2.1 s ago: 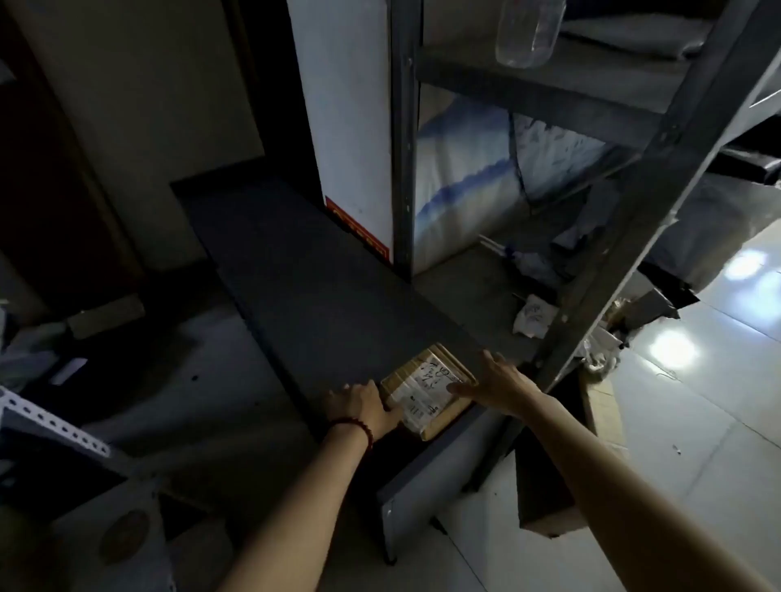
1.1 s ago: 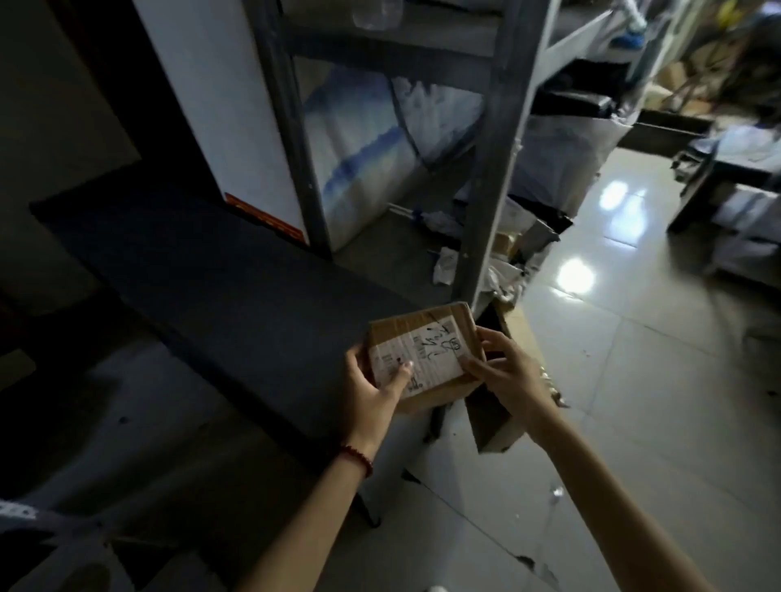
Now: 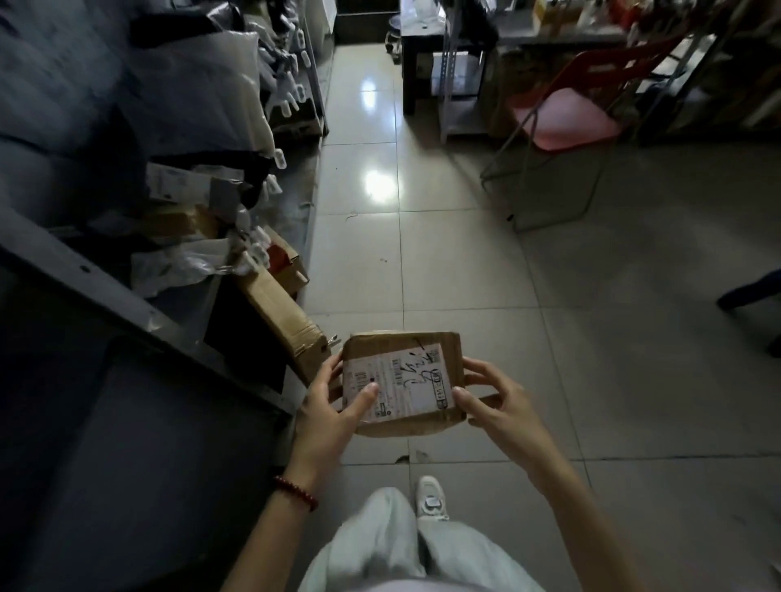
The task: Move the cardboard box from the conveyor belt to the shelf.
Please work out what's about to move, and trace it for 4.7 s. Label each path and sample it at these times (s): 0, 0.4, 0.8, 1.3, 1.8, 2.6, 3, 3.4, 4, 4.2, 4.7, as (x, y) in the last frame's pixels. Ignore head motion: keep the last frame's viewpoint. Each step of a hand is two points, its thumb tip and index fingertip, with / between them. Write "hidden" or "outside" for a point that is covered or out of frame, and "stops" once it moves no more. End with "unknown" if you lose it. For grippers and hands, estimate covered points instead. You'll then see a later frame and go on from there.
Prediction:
brown cardboard box with scribbled label: (403, 383) (424, 236) (421, 121) (407, 32) outside outside outside outside outside outside outside
left hand: (374, 387)/(348, 347) (400, 232)/(378, 208) (402, 118)/(382, 97) (394, 29)/(376, 14) outside outside outside outside outside outside outside
right hand: (451, 387)/(454, 356) (465, 237)/(465, 217) (450, 120)/(453, 107) (428, 22)/(431, 13) outside outside outside outside outside outside outside

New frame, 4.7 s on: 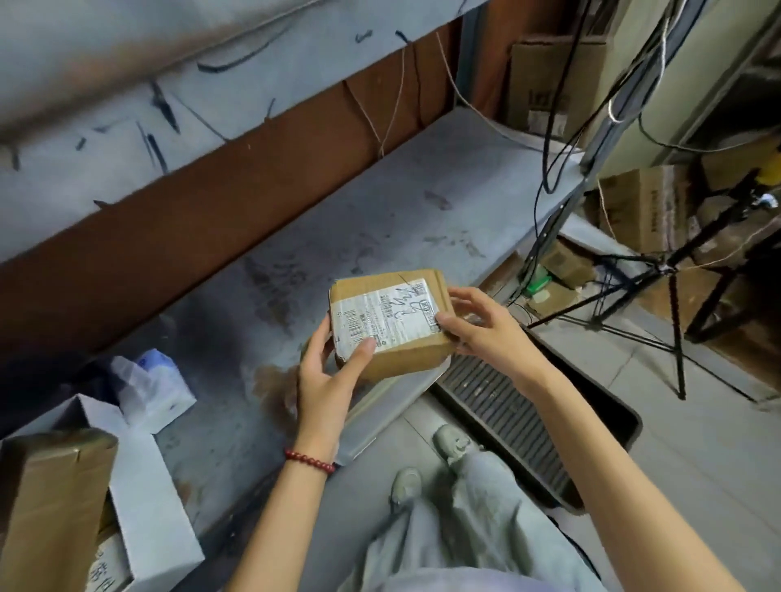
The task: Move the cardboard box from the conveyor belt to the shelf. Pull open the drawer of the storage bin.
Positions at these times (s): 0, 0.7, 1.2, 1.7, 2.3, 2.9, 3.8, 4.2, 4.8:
brown cardboard box with scribbled label: (392, 323) (361, 324) (349, 326) stops
translucent ribbed storage bin door: (388, 405) (388, 405) (388, 405) (388, 405) (388, 405) (388, 405) (391, 390) (401, 402) (431, 434)
left hand: (374, 341)/(343, 307) (360, 340)/(339, 327) (364, 358)/(339, 337) (404, 475)/(382, 464) (372, 469)/(360, 470) (369, 464)/(344, 472) (368, 444)/(334, 465) (380, 461)/(352, 473) (415, 501)/(364, 497)
right hand: (436, 311)/(437, 286) (396, 318)/(380, 292) (396, 342)/(368, 307) (446, 404)/(445, 390) (422, 409)/(424, 400) (430, 408)/(442, 395) (409, 408)/(413, 398) (431, 420)/(431, 416) (469, 437)/(479, 402)

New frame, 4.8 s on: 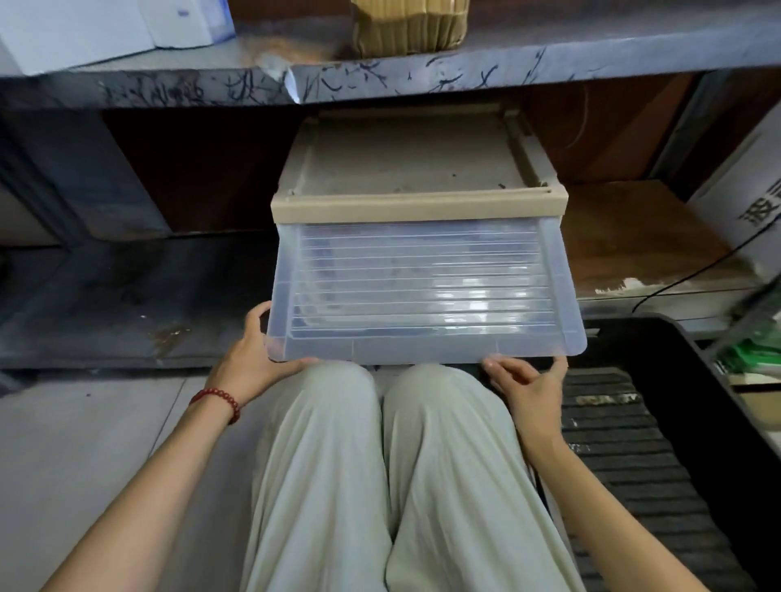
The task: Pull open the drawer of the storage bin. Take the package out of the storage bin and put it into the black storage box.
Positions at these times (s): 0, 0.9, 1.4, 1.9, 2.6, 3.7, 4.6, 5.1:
translucent ribbed storage bin door: (423, 288) (421, 259) (418, 238) (413, 228) stops
white bubble mailer with label: (399, 279) (399, 279) (399, 279) (399, 279) (401, 277) (407, 284) (518, 278) (612, 349)
left hand: (325, 362)/(272, 302) (322, 296)/(278, 268) (320, 253)/(278, 236) (324, 229)/(276, 224) (357, 267)/(330, 253) (354, 271)/(335, 257) (455, 238)/(427, 219) (571, 299)/(554, 265)
right hand: (485, 363)/(543, 335) (487, 294)/(577, 273) (481, 256)/(562, 238) (475, 230)/(550, 216) (436, 268)/(479, 256) (449, 276)/(467, 266) (616, 249)/(643, 256) (720, 344)/(746, 363)

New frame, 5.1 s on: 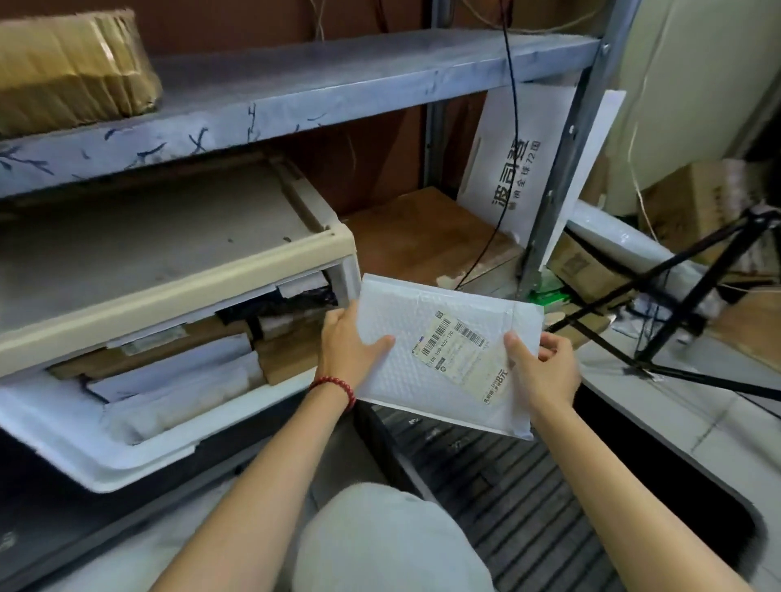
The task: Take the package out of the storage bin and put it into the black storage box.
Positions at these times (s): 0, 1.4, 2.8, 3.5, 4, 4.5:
white bubble mailer with label: (445, 355) (327, 352) (469, 375) (445, 436) (377, 403) (377, 403)
left hand: (391, 333)/(365, 302) (209, 385)/(210, 352) (426, 354)/(408, 312) (434, 427)/(426, 377) (435, 401)/(425, 385) (335, 378)/(326, 363)
right hand: (511, 328)/(533, 334) (427, 329)/(424, 318) (535, 378)/(550, 381) (492, 471)/(504, 478) (452, 472)/(460, 480) (380, 391)/(389, 386)

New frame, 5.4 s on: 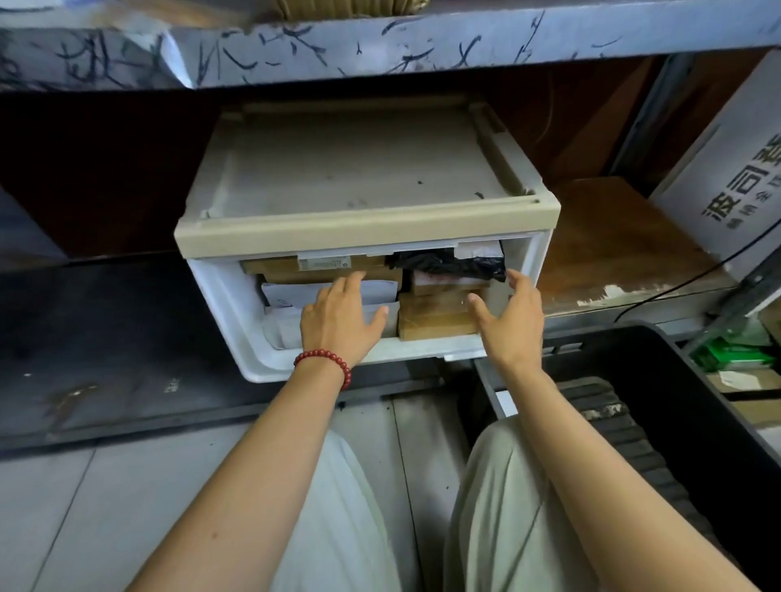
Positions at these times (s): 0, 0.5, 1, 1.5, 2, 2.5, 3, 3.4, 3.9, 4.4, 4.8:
black plastic-wrapped package: (447, 261) (447, 263) (446, 266) (445, 271) (448, 280) (447, 303) (399, 330) (412, 349) (396, 328) (449, 326) (603, 353)
left hand: (384, 301)/(360, 266) (410, 266)/(385, 257) (400, 272)/(390, 261) (435, 285)/(391, 259) (432, 267)/(385, 261) (442, 315)/(417, 288) (372, 328)/(334, 287) (405, 424)/(400, 333) (390, 350)/(370, 315) (443, 316)/(404, 288) (613, 323)/(555, 290)
right hand: (473, 292)/(510, 266) (494, 272)/(502, 267) (502, 268)/(505, 271) (500, 257)/(488, 264) (479, 312)/(495, 298) (482, 293)/(487, 314) (444, 317)/(433, 327) (447, 315)/(455, 314) (438, 358)/(431, 328) (481, 341)/(498, 299) (633, 351)/(654, 336)

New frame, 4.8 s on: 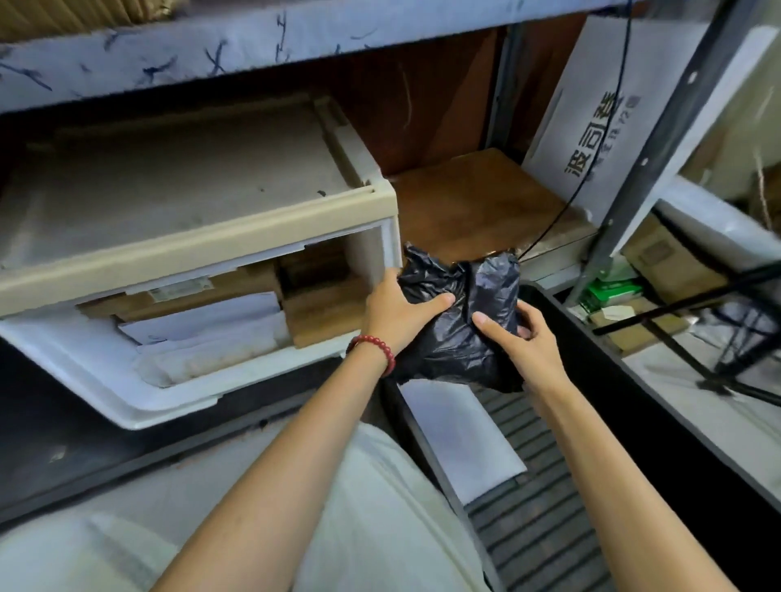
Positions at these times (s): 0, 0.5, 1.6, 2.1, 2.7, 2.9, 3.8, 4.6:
black plastic-wrapped package: (459, 321) (481, 391) (437, 391) (415, 387) (415, 387) (415, 387) (415, 387) hidden
small cardboard box with red-printed tape: (310, 559) (310, 559) (310, 559) (310, 559) (310, 559) (310, 559) (259, 463) (233, 469)
left hand: (456, 293)/(412, 271) (491, 372)/(481, 331) (443, 377)/(441, 367) (378, 348)/(383, 348) (206, 432)/(208, 429) (236, 478)/(232, 465) (234, 442)/(229, 428) (223, 479)/(193, 452)
right hand: (472, 316)/(502, 296) (485, 394)/(499, 405) (440, 411)/(460, 411) (414, 336)/(429, 333) (245, 414)/(272, 386) (286, 480)/(309, 454) (294, 448)/(326, 415) (295, 457)/(318, 412)

